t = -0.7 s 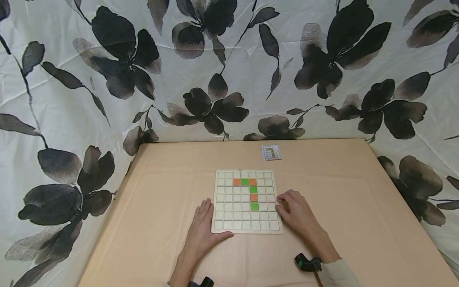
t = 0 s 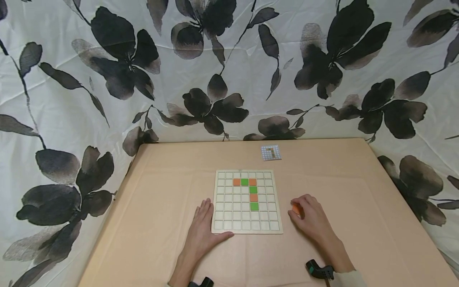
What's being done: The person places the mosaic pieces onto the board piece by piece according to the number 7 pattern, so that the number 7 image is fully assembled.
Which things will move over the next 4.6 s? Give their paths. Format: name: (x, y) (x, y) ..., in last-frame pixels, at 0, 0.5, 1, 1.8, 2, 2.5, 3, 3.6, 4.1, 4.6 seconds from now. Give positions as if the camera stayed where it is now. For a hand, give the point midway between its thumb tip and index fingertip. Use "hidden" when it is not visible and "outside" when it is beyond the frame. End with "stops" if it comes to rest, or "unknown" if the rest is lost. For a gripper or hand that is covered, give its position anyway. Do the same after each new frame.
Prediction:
orange square mosaic tile: (296, 210) (297, 209) (297, 209) (293, 202) (289, 200) (277, 199) (264, 204) (259, 208) stops
right hand: (291, 209) (296, 210) (295, 210) (291, 204) (286, 202) (273, 201) (261, 206) (257, 211) stops

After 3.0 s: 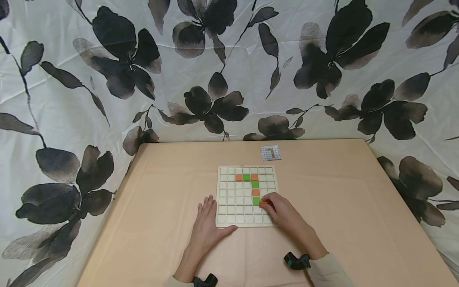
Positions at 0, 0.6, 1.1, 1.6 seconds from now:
orange square mosaic tile: (264, 203) (259, 208) stops

